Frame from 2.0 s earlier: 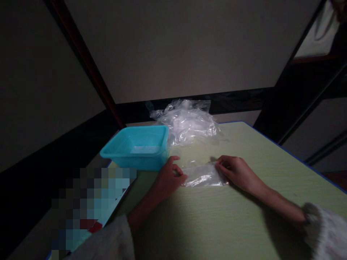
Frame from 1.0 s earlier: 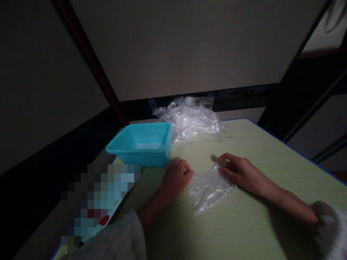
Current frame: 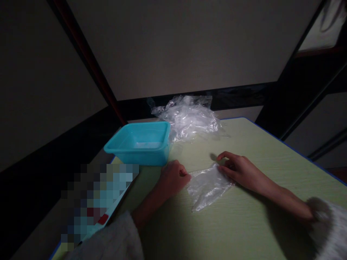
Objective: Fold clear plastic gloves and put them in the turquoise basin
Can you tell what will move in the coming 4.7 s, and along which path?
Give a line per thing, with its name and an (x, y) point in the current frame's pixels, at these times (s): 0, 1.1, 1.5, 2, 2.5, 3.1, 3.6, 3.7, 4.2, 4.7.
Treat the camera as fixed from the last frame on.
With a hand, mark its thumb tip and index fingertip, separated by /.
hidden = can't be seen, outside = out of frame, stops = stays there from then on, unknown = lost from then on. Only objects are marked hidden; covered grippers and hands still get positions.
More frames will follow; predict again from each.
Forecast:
clear plastic glove: (208, 186) (208, 185) (207, 184) (210, 185) (210, 185) (210, 184) (212, 182) stops
left hand: (185, 176)/(183, 181) (184, 178)/(184, 181) (184, 175)/(184, 174) (213, 191)/(213, 172) (231, 214)/(215, 176) (229, 213)/(210, 177) stops
right hand: (218, 166)/(217, 164) (217, 163)/(215, 159) (220, 164)/(213, 164) (212, 183)/(201, 166) (210, 185)/(200, 167) (211, 185)/(204, 162) (215, 181)/(208, 158) (215, 181)/(208, 158) (217, 178)/(211, 157) (219, 173)/(212, 153)

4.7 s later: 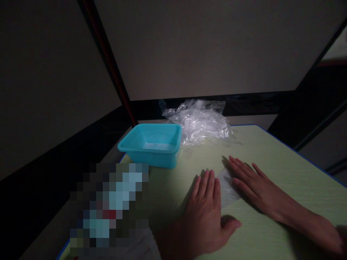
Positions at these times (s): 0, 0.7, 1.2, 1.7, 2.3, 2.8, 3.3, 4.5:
clear plastic glove: (226, 188) (226, 190) (224, 188) (222, 188) (218, 181) stops
left hand: (241, 226)/(220, 180) (241, 222)/(219, 181) (237, 215)/(218, 177) (234, 206)/(215, 174) (198, 178)/(201, 165) (195, 178)/(203, 169) (202, 185)/(211, 175) (208, 175)/(216, 173)
right hand: (232, 181)/(224, 160) (239, 175)/(225, 170) (235, 176)/(223, 168) (229, 173)/(218, 160) (223, 166)/(212, 152) (227, 168)/(216, 156) (225, 169)/(215, 158) (225, 160)/(228, 163)

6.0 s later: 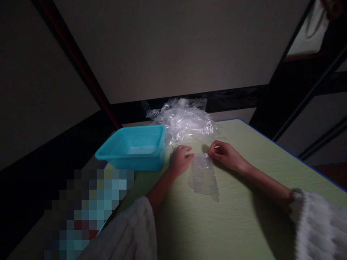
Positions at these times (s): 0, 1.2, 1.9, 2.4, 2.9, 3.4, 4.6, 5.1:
clear plastic glove: (203, 175) (204, 168) (203, 168) (205, 170) (206, 176) (209, 180) (214, 182) (213, 181)
left hand: (190, 156)/(192, 151) (197, 152)/(193, 151) (196, 170)/(195, 147) (194, 170)/(198, 150) (193, 171)/(202, 157) (195, 172)/(201, 162) (232, 203)/(213, 171) (235, 208)/(222, 176)
right hand: (207, 153)/(211, 153) (206, 162)/(207, 144) (211, 173)/(204, 147) (211, 170)/(204, 149) (212, 171)/(216, 173) (213, 171)/(216, 179) (219, 160)/(215, 164) (219, 161)/(215, 166)

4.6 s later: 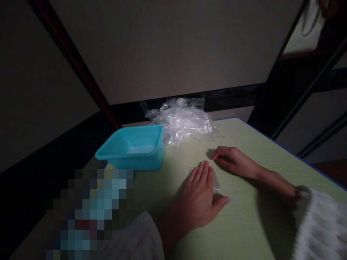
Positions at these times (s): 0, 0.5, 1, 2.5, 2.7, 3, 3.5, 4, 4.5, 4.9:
clear plastic glove: (213, 180) (211, 179) (210, 177) (206, 179) (208, 176) (208, 176) (207, 173) (203, 175) (202, 166) (197, 159)
left hand: (230, 199)/(212, 168) (232, 204)/(220, 173) (234, 212)/(228, 180) (197, 174)/(192, 155) (203, 172)/(200, 163) (204, 173)/(203, 172) (201, 173)/(202, 171) (200, 173)/(198, 170) (207, 179)/(205, 170) (202, 170)/(199, 167)
right hand: (217, 158)/(213, 162) (217, 159)/(213, 164) (217, 159)/(213, 164) (204, 170)/(211, 164) (204, 163)/(212, 158) (203, 164)/(208, 154) (204, 163)/(212, 158) (211, 176)/(199, 163) (209, 168)/(200, 150) (205, 163)/(201, 154)

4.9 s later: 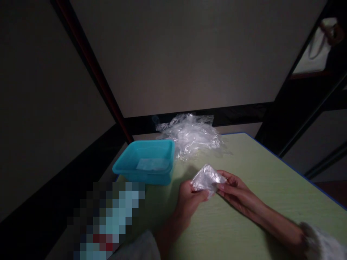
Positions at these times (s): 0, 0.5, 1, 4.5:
turquoise plastic basin: (146, 162) (146, 162) (144, 160) (195, 192)
left hand: (214, 192)/(210, 188) (204, 191)/(203, 189) (154, 171)/(157, 163) (210, 216)/(213, 226)
right hand: (217, 187)/(212, 175) (210, 165)/(209, 169) (202, 162)/(204, 170) unknown

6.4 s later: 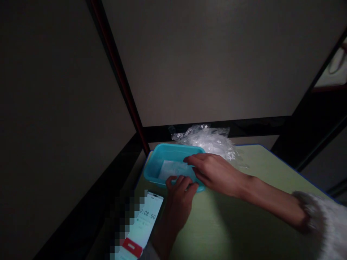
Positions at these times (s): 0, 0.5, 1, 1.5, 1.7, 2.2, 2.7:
turquoise plastic basin: (175, 167) (163, 166) stops
left hand: (193, 186)/(198, 188) (175, 179)/(180, 177) (179, 176)/(181, 171) (207, 182)/(205, 174) (205, 179)/(199, 169) (207, 176)/(202, 161) (225, 198)/(233, 185)
right hand: (196, 170)/(187, 167) (216, 175)/(208, 176) (231, 184)/(223, 185) (228, 188)/(224, 192) (227, 191)/(223, 195) (226, 199)/(218, 199) (235, 174)/(225, 177)

